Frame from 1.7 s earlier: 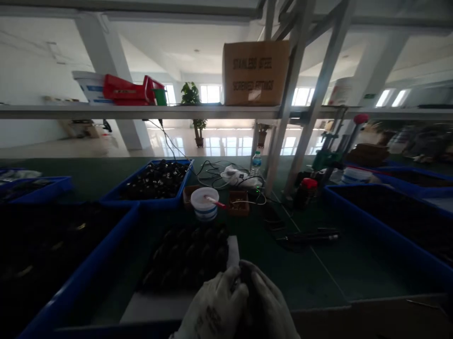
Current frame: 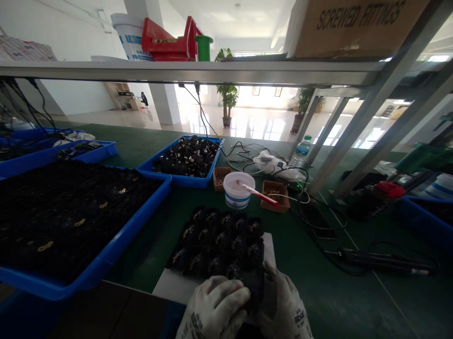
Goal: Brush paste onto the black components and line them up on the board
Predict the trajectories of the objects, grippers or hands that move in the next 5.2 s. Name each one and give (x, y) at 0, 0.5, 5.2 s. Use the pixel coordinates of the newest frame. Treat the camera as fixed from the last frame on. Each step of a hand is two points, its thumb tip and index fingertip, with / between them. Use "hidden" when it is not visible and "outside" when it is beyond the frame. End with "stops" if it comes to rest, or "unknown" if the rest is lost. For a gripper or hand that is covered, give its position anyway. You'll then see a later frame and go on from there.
black square component with metal disc: (255, 287) (264, 281) (248, 282)
left hand: (239, 304)/(248, 292) (257, 287)/(260, 280) (145, 260)/(148, 244)

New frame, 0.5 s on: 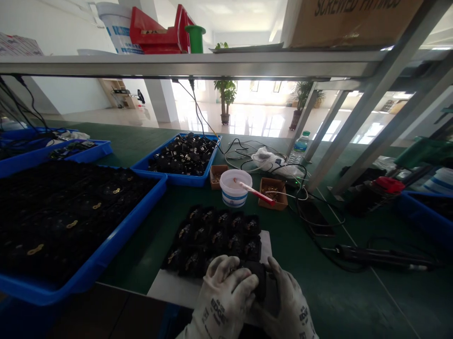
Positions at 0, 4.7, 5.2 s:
black square component with metal disc: (259, 282) (243, 283) (243, 283)
black component with metal disc: hidden (153, 264) (142, 265)
left hand: (253, 287)/(256, 280) (139, 261)/(143, 245) (126, 271)/(139, 255)

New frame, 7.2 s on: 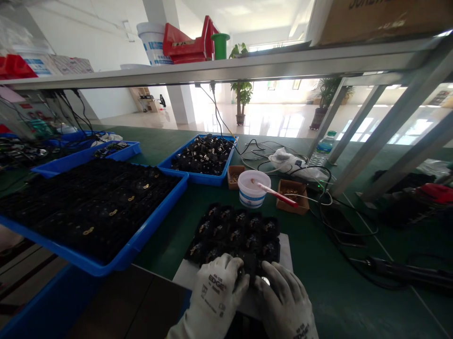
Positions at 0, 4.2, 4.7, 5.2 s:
black square component with metal disc: (268, 282) (268, 282) (268, 282) (279, 283)

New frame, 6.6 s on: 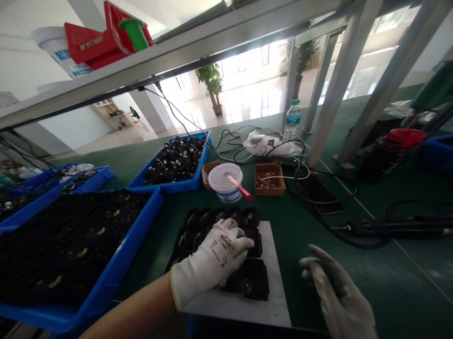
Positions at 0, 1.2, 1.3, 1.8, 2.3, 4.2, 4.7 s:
left hand: (248, 253)/(253, 247) (249, 253)/(255, 250) (248, 253)/(255, 250) (249, 252)/(257, 250) (248, 251)/(254, 251) (198, 172)/(197, 170) (186, 178)/(185, 176)
right hand: (313, 269)/(311, 249) (267, 258)/(257, 229) stops

